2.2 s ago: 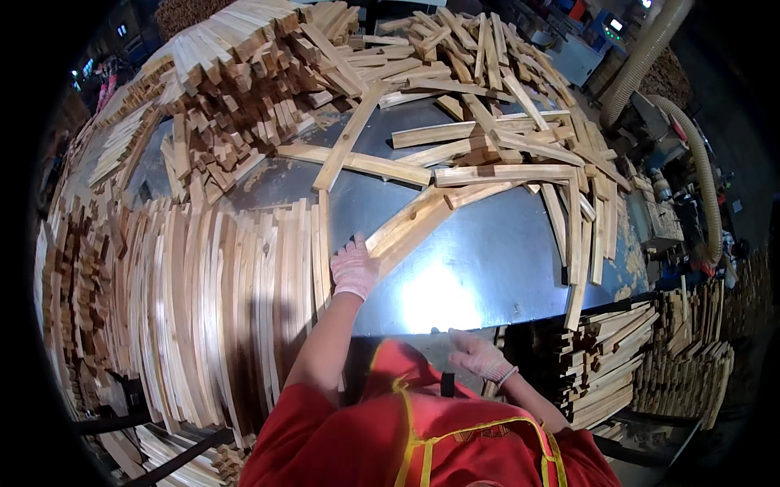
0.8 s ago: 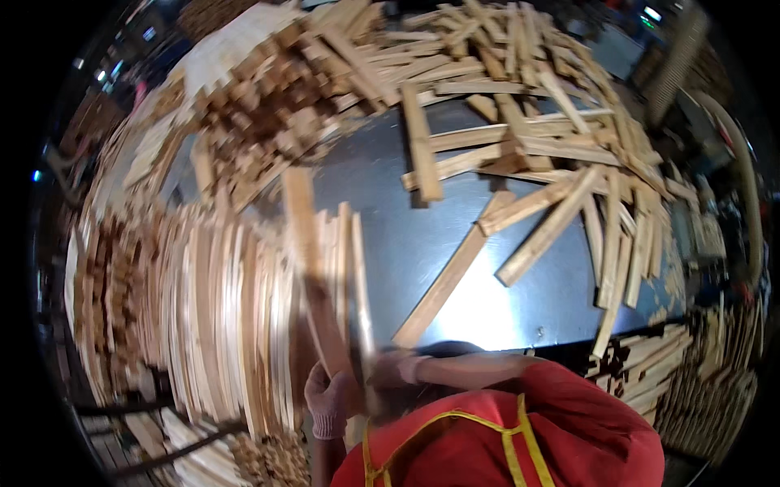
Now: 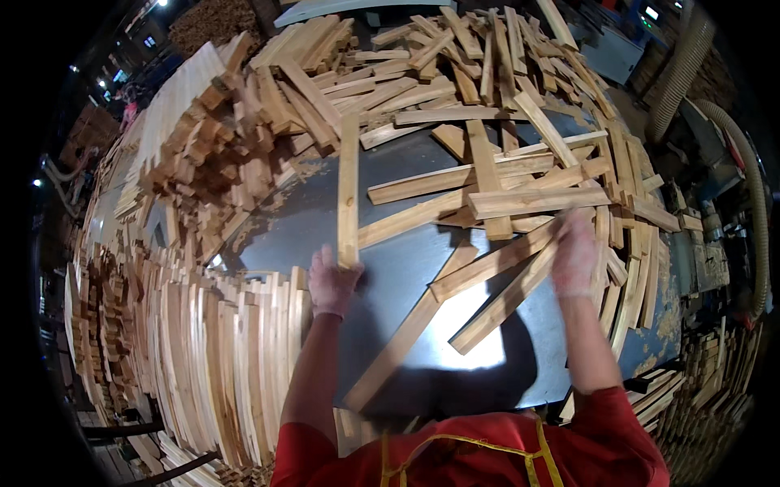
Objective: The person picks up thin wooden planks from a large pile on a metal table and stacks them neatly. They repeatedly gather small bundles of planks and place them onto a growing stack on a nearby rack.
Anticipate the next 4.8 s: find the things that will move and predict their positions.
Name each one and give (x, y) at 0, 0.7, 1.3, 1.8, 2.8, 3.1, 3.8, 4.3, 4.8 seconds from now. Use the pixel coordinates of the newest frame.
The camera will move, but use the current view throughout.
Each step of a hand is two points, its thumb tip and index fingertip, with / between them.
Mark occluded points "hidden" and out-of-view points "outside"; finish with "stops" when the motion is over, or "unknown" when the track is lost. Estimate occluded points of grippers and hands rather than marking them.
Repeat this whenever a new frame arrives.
wooden plank: (408, 329) (408, 329) (408, 329) (383, 360) (341, 353) (344, 341) hidden hidden hidden
wooden plank: (349, 189) (344, 324) (301, 355) hidden hidden hidden hidden hidden hidden
wooden plank: (487, 177) (429, 303) (318, 343) hidden hidden hidden hidden hidden hidden
wooden plank: (494, 262) (494, 262) (494, 262) (494, 262) (373, 330) (379, 334) hidden hidden hidden
wooden plank: (512, 295) (512, 295) (512, 295) (512, 295) (436, 363) (381, 358) hidden hidden hidden
wooden plank: (536, 198) (536, 198) (536, 198) (536, 198) (536, 198) (536, 198) (536, 198) (423, 275) (382, 365)
left hand: (356, 273)/(326, 251) (369, 409)/(367, 379) (339, 429)/(333, 412) (327, 400)/(306, 381) (386, 411)/(367, 385) (369, 421)/(357, 394) (361, 399)/(335, 382) (366, 388)/(348, 371) (387, 415)/(382, 390)
right hand: (565, 202)/(551, 201) (392, 394)/(401, 374) (338, 420)/(344, 384) (409, 355)/(392, 342) (437, 359)/(452, 337) (378, 379)/(399, 341) (400, 332)/(390, 310) (462, 280)/(454, 254) (383, 360)/(397, 330)

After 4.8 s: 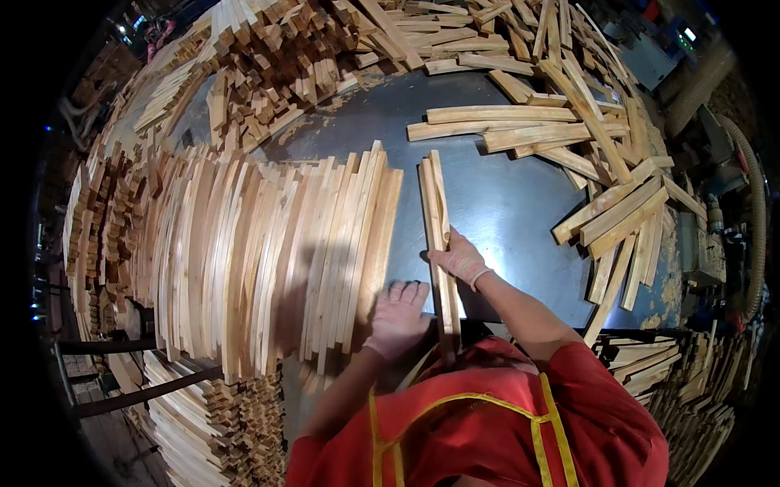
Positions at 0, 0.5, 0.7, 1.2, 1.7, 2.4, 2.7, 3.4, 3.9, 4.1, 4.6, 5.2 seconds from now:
wooden plank: (439, 243) (398, 223) (404, 232) hidden hidden hidden hidden hidden hidden hidden hidden hidden
wooden plank: hidden hidden hidden (620, 216) (616, 239) (537, 180) (513, 207) hidden hidden hidden hidden hidden
wooden plank: hidden hidden hidden (596, 198) (596, 198) (453, 213) (382, 232) hidden hidden hidden hidden hidden
pair of wooden planks: hidden hidden hidden hidden hidden hidden (572, 163) (516, 185) (523, 225) (483, 243) (427, 219) (430, 221)
left hand: (422, 316)/(421, 288) (395, 312)/(382, 279) (397, 306)/(394, 275) (284, 313)/(272, 295) (435, 297)/(438, 258) (428, 299)/(417, 269) (375, 312)/(356, 286) (470, 217)/(459, 184) (502, 286)/(486, 263) (458, 314)/(449, 295) (432, 294)/(414, 267) (425, 290)/(417, 261)
right hand: (427, 254)/(441, 231) (393, 249)/(398, 247) (413, 254)/(408, 240) (466, 257)/(467, 229) (605, 239)/(610, 240) (504, 240)/(506, 236) (488, 264)/(490, 253) (533, 185)/(532, 183) (522, 244)/(505, 238) (479, 266)/(468, 255) (432, 270)/(427, 254) (428, 137)/(430, 141)

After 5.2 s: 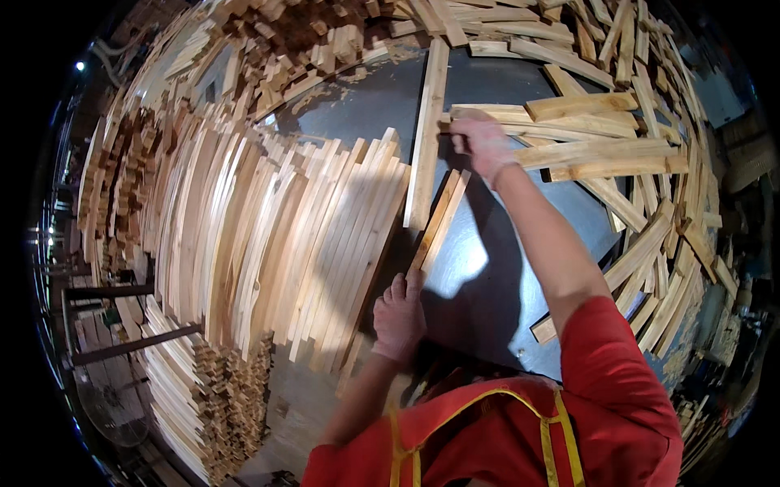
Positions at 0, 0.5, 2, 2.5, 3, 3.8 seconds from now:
pair of wooden planks: (438, 228) (446, 266) hidden hidden hidden hidden
wooden plank: (427, 134) (427, 134) (414, 241) hidden hidden hidden
wooden plank: (615, 268) (615, 268) (615, 268) (615, 268) (573, 265) (400, 236)
wooden plank: (625, 299) (625, 299) (625, 299) (620, 298) (583, 288) (416, 236)
left hand: (415, 300)/(413, 269) (438, 358)/(416, 328) (377, 312)/(372, 282) (472, 331)/(481, 292) (504, 340)/(515, 317) (391, 329)/(384, 295)
right hand: (454, 131)/(456, 137) (450, 273)/(448, 262) (398, 313)/(402, 292) (621, 275)/(638, 275) (571, 303)/(590, 285) (602, 176)/(615, 166)

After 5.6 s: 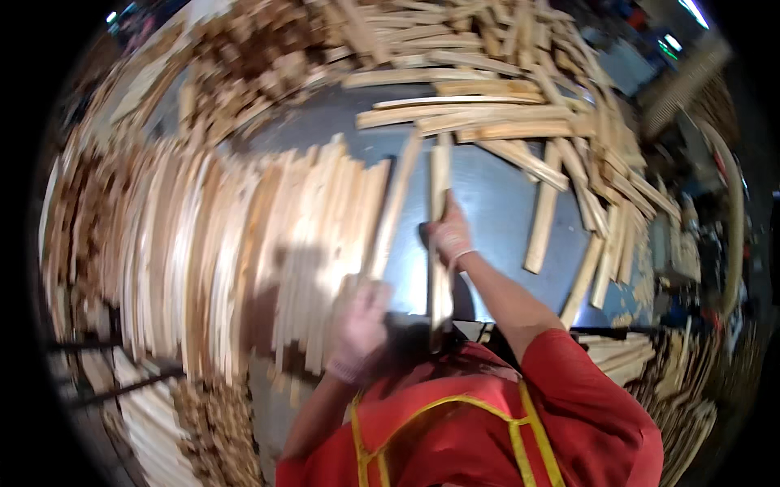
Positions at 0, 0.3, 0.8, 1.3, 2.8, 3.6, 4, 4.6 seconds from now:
wooden plank: (392, 213) (354, 202) hidden hidden hidden hidden hidden hidden
wooden plank: (440, 241) (381, 249) hidden hidden hidden hidden hidden hidden
wooden plank: (518, 129) (518, 129) (518, 129) (514, 150) (487, 260) hidden hidden hidden
wooden plank: hidden (529, 160) (529, 160) (529, 160) (485, 145) (410, 213) stops
wooden plank: hidden (453, 111) (453, 111) (453, 111) (453, 111) (453, 111) (436, 125) (481, 195)
left hand: (377, 317)/(385, 285) (356, 259)/(331, 227) (447, 276)/(436, 236) (412, 312)/(395, 284) (453, 292)/(443, 260) (408, 270)/(389, 237) (399, 270)/(392, 249) (403, 272)/(391, 241)
right hand: (434, 223)/(452, 194) (378, 297)/(379, 263) (539, 85)/(551, 73) (529, 169)/(526, 153) (527, 182)/(526, 158) (427, 289)/(419, 279) (487, 121)/(477, 97) (496, 240)/(491, 218)

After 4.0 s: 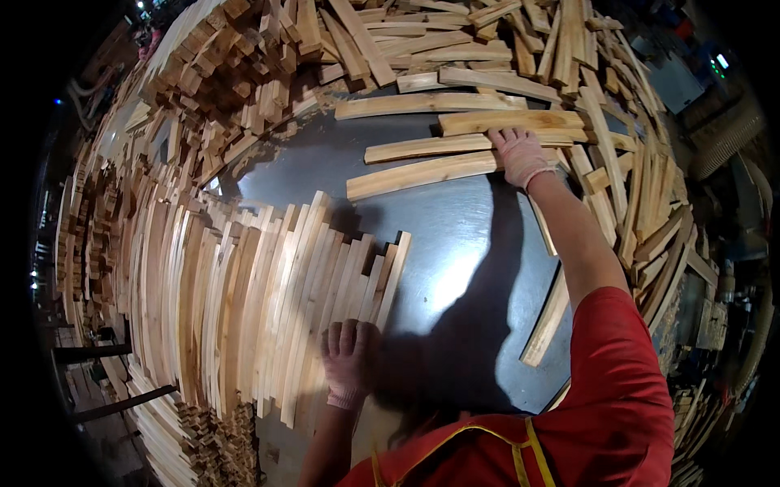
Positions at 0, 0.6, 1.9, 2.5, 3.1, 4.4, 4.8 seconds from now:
wooden plank: (439, 170) (473, 284) hidden hidden hidden hidden hidden
wooden plank: (451, 145) (451, 145) (419, 255) hidden hidden hidden hidden
wooden plank: hidden hidden hidden (638, 299) (608, 332) hidden hidden
bundle of wooden planks: hidden hidden hidden hidden hidden (373, 340) (425, 321)
left hand: (375, 349)/(368, 329) (380, 350)/(367, 321) (391, 352)/(384, 323) (237, 359)/(219, 336) (478, 380)/(496, 346) (296, 415)/(290, 409) (358, 413)/(345, 398)
right hand: (507, 162)/(497, 130) (490, 326)/(493, 293) (487, 260)/(482, 239) (507, 373)/(513, 355) (565, 330)/(566, 317) (415, 332)/(427, 314) (447, 298)/(469, 272)

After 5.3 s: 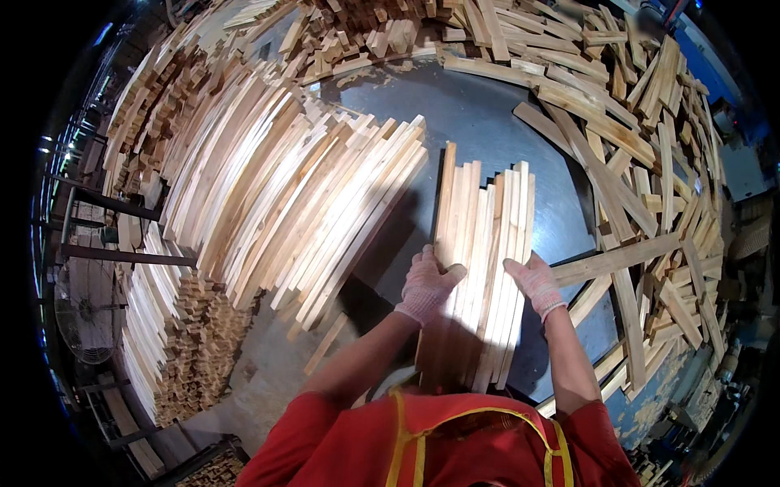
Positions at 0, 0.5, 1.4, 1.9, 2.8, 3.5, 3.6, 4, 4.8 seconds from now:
bundle of wooden planks: (478, 268) (561, 155) (427, 266) (438, 252) (516, 139) (288, 315) (245, 339) (162, 360) (132, 334)
left hand: (462, 270)/(428, 246) (449, 212)/(416, 142) (276, 302)/(281, 298) (352, 301)/(340, 287) (396, 227)/(349, 126) (278, 406)/(217, 359) (249, 421)/(195, 390) (183, 420)/(150, 415) (128, 349)/(131, 351)
right hand: (506, 261)/(516, 253) (569, 237)/(599, 192) (452, 269)/(481, 256) (493, 261)/(508, 245) (601, 259)/(639, 232) (401, 340)/(410, 314) (339, 349)/(342, 323) (223, 366)/(220, 335) (134, 323)/(142, 315)

